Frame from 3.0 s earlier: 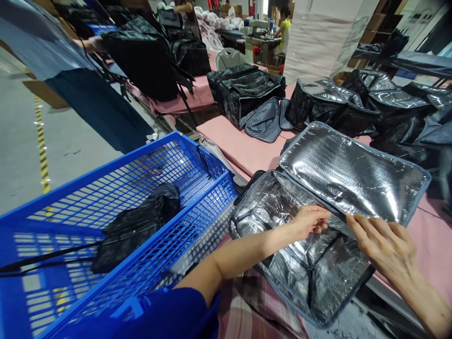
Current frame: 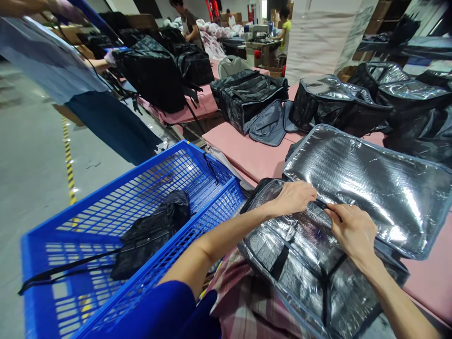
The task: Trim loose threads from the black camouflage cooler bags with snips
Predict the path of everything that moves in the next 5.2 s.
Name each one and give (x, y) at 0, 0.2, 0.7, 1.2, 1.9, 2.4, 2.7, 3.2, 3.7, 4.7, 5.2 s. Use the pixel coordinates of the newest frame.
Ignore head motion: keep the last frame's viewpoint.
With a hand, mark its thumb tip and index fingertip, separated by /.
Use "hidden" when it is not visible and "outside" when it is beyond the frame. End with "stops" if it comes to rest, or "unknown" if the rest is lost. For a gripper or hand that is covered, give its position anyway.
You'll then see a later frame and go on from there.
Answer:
black camouflage cooler bag with foil lining: (339, 226) (340, 229) (334, 237) (336, 239) (337, 239) (338, 238) (338, 236) (333, 235) (338, 246) (338, 244) (338, 248)
black thread snips: (328, 210) (343, 212) (349, 239) (366, 247) (362, 240) (347, 228) (368, 231) (330, 208) (358, 218) (336, 206) (367, 228)
left hand: (312, 196)/(312, 199) (317, 198)/(315, 202) (324, 218)/(325, 216) (342, 220)/(336, 222) (338, 217)/(332, 221) (333, 212)/(333, 217) (314, 192)/(309, 209) (288, 180)/(292, 175) (317, 204)/(315, 201) (316, 200)/(320, 204) (317, 198)/(321, 203)
right hand: (328, 209)/(328, 207) (343, 214)/(343, 210) (369, 251)/(350, 235) (383, 260)/(366, 240) (370, 244)/(366, 243) (351, 229)/(349, 229) (361, 230)/(363, 222) (345, 212)/(331, 204) (340, 221)/(340, 225) (344, 209)/(342, 205) (379, 230)/(376, 225)

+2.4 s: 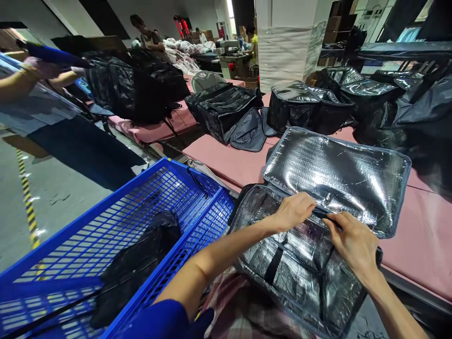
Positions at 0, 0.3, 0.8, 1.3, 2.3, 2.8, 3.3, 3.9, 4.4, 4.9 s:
black camouflage cooler bag with foil lining: (318, 228) (317, 226) (315, 226) (318, 236) (317, 233) (318, 238) (320, 239) (319, 241) (321, 240) (324, 240)
black thread snips: (325, 217) (342, 216) (310, 202) (331, 206) (311, 199) (339, 214) (337, 211) (335, 216) (332, 211) (350, 220)
left hand: (311, 205)/(312, 209) (289, 188)/(289, 206) (268, 181)/(270, 176) (295, 199)/(294, 197) (295, 196)/(298, 200) (296, 194)/(300, 198) (317, 206)/(315, 208) (315, 205)/(312, 208) (315, 206)/(310, 207) (325, 208)/(318, 210)
right hand: (326, 217)/(328, 217) (335, 216)/(338, 209) (322, 203)/(311, 198) (316, 211)/(319, 215) (316, 200)/(316, 197) (348, 213)/(346, 209) (349, 213)/(344, 209) (361, 221)/(341, 215) (343, 212)/(337, 209) (371, 223)/(352, 215)

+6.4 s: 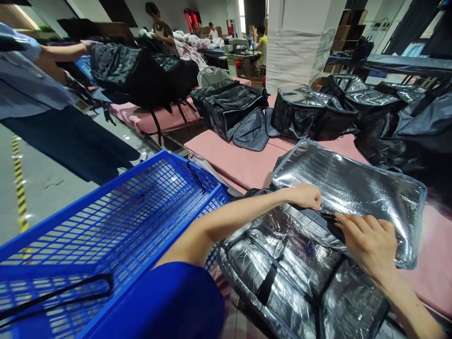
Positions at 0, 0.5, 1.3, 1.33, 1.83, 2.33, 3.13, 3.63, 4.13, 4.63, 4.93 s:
black camouflage cooler bag with foil lining: (321, 240) (314, 225) (320, 234) (321, 234) (318, 234) (317, 229) (324, 215) (332, 218) stops
black thread snips: (331, 218) (337, 223) (329, 250) (329, 250) (402, 274) (434, 276) (441, 214) (444, 177) (428, 180) (431, 181) (422, 180)
left hand: (319, 211)/(314, 212) (267, 175)/(261, 183) (280, 193)/(276, 193) (280, 193)/(276, 193) (282, 190)/(275, 194) (278, 182)/(268, 189) (311, 134)/(301, 140) (311, 126)/(304, 135) (308, 126)/(301, 135) stops
right hand: (340, 219)/(338, 213) (340, 224)/(333, 211) (351, 248)/(338, 232) (350, 247)/(337, 232) (405, 273)/(395, 262) (404, 265)/(403, 268) unknown

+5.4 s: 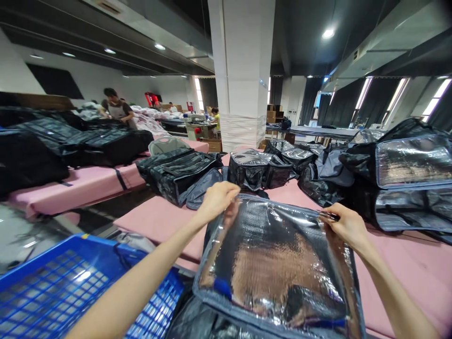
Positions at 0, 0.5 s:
left hand: (245, 193)/(246, 195) (296, 209)/(292, 215)
right hand: (324, 215)/(320, 213) (329, 216)/(329, 204)

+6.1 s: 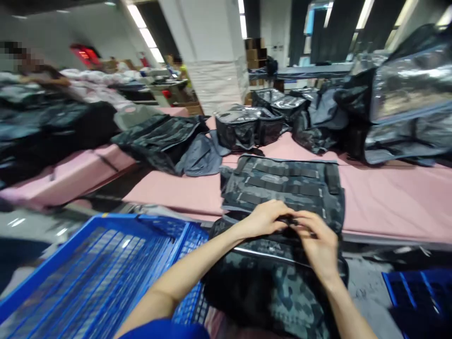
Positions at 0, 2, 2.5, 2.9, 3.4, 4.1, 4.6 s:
black camouflage cooler bag with foil lining: (281, 245) (277, 215) (270, 214) (268, 209) (268, 205) stops
black thread snips: (292, 223) (313, 213) (236, 180) (252, 160) (257, 162) (251, 165) (252, 164)
left hand: (293, 227)/(298, 219) (225, 180)/(226, 172) (230, 186)/(234, 174) (230, 182)/(234, 172) (245, 169)/(246, 167) stops
right hand: (294, 225)/(290, 225) (301, 218)/(301, 212) (239, 180)/(234, 175) (239, 162)/(248, 169) (245, 165)/(253, 165) (252, 164)/(255, 162) (251, 164)/(255, 163)

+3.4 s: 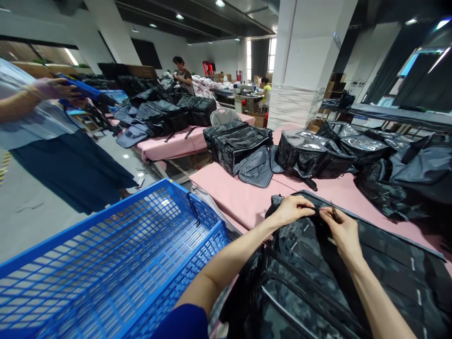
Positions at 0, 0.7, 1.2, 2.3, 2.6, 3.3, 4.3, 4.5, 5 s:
black thread snips: (334, 214) (325, 214) (326, 213) (337, 215) (324, 218) (309, 219) (313, 214) (316, 217) (305, 210)
left hand: (314, 213)/(315, 211) (312, 212)/(313, 210) (315, 215)/(314, 212) (321, 216)/(322, 212) (309, 209)/(317, 208) (290, 214)/(293, 215) (285, 213)/(288, 206) (295, 210)/(297, 213) (298, 205)/(298, 209)
right hand: (320, 212)/(323, 212) (329, 215)/(330, 211) (328, 215)/(328, 211) (338, 216)/(331, 214) (329, 222)/(326, 216) (312, 223)/(314, 215) (318, 217)/(318, 214) (318, 217)/(318, 215) (312, 214)/(312, 212)

